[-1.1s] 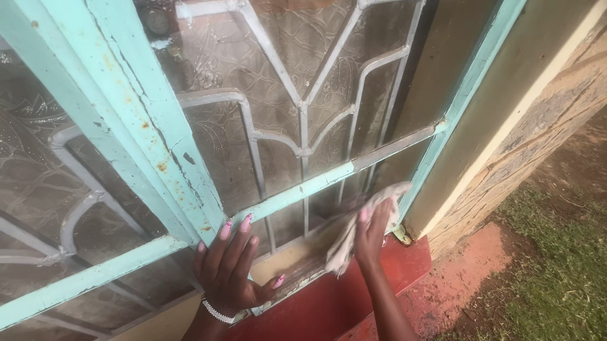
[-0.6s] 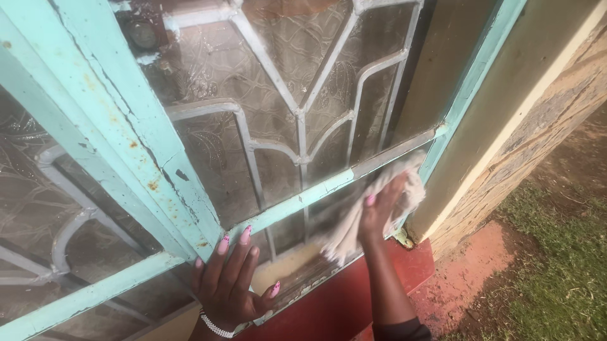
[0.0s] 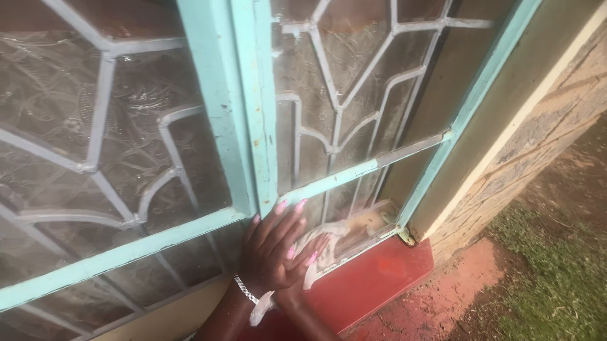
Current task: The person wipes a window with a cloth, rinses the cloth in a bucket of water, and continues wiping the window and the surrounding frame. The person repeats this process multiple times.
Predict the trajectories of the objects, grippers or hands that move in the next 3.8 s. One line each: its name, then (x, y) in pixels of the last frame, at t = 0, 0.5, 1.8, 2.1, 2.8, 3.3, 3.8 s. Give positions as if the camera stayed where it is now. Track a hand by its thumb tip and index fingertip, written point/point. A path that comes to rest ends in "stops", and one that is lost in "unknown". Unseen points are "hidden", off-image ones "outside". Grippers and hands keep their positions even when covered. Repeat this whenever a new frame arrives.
beige cleaning cloth: (318, 246) (290, 290) (215, 296) (124, 334) outside outside outside
left hand: (306, 255)/(297, 221) (194, 325)/(190, 324) outside outside outside outside outside
right hand: (289, 251)/(313, 232) (279, 256)/(305, 239) (192, 302)/(196, 276) outside/(125, 306) (255, 321)/(258, 286) outside (270, 331)/(268, 318)

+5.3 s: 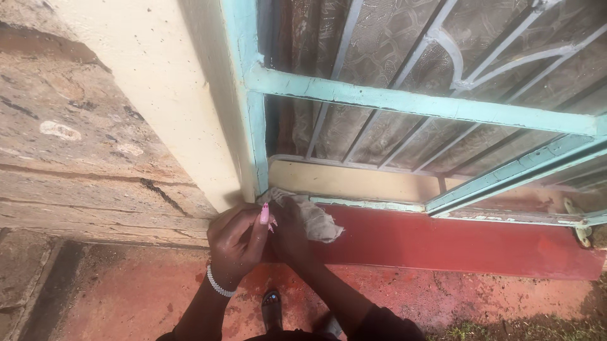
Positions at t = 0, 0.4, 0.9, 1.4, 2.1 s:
beige cleaning cloth: (305, 216) (354, 233) (297, 302) (423, 245) (545, 308)
left hand: (264, 210)/(267, 217) (263, 204)/(268, 212) (307, 198)/(313, 205) (447, 216)/(447, 224) (542, 258)/(537, 263)
right hand: (270, 223)/(272, 206) (368, 229)/(361, 224) (302, 290)/(296, 284) (405, 257)/(412, 240) (574, 323)/(561, 325)

